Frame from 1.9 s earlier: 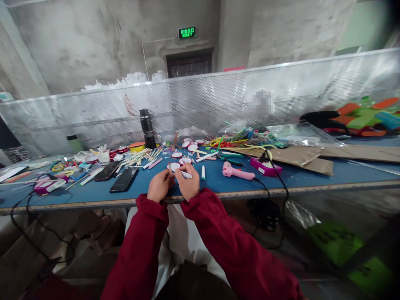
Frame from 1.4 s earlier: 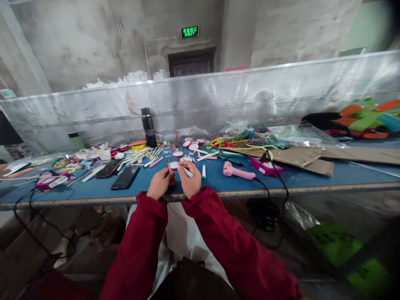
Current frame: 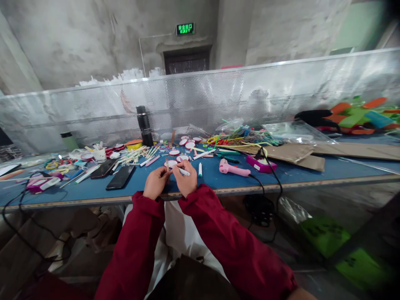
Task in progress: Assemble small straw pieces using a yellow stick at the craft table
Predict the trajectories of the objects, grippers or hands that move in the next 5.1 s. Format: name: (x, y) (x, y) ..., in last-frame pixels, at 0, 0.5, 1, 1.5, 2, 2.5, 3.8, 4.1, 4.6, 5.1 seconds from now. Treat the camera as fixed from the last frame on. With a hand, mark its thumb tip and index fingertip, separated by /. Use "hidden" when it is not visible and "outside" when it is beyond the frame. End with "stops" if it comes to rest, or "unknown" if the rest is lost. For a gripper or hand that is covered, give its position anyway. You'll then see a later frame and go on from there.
right hand: (175, 165)/(176, 171) (174, 166)/(176, 171) (175, 165)/(177, 171) (175, 166)/(177, 171) (175, 166)/(176, 171) (174, 164)/(174, 163) (171, 168)/(174, 164) (171, 168)/(174, 164) (179, 161)/(176, 161) (177, 165)/(177, 166)

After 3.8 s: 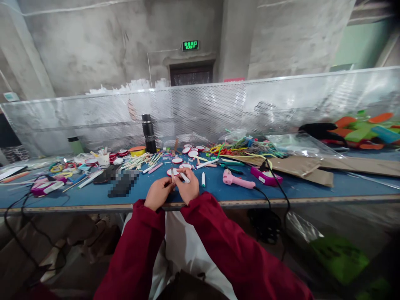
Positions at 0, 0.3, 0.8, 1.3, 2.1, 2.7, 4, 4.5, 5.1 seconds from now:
right hand: (174, 176)/(177, 173) (174, 176)/(177, 173) (182, 170)/(179, 170) (180, 174)/(180, 175) (182, 174)/(181, 180) stops

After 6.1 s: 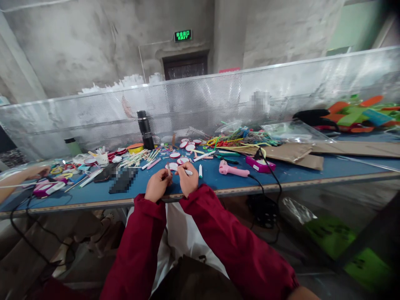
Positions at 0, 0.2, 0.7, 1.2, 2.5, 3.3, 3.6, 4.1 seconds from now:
left hand: (172, 177)/(173, 176) (172, 177)/(172, 177) (172, 177)/(172, 179) (171, 176)/(170, 178) (176, 205)/(172, 190) (178, 171)/(177, 175) (172, 169)/(173, 174) (172, 171)/(173, 175)
right hand: (180, 168)/(180, 173) (181, 168)/(179, 173) (180, 167)/(180, 172) (179, 163)/(177, 164) (173, 169)/(175, 166) (170, 167)/(175, 166) (181, 161)/(179, 160) (177, 166)/(179, 168)

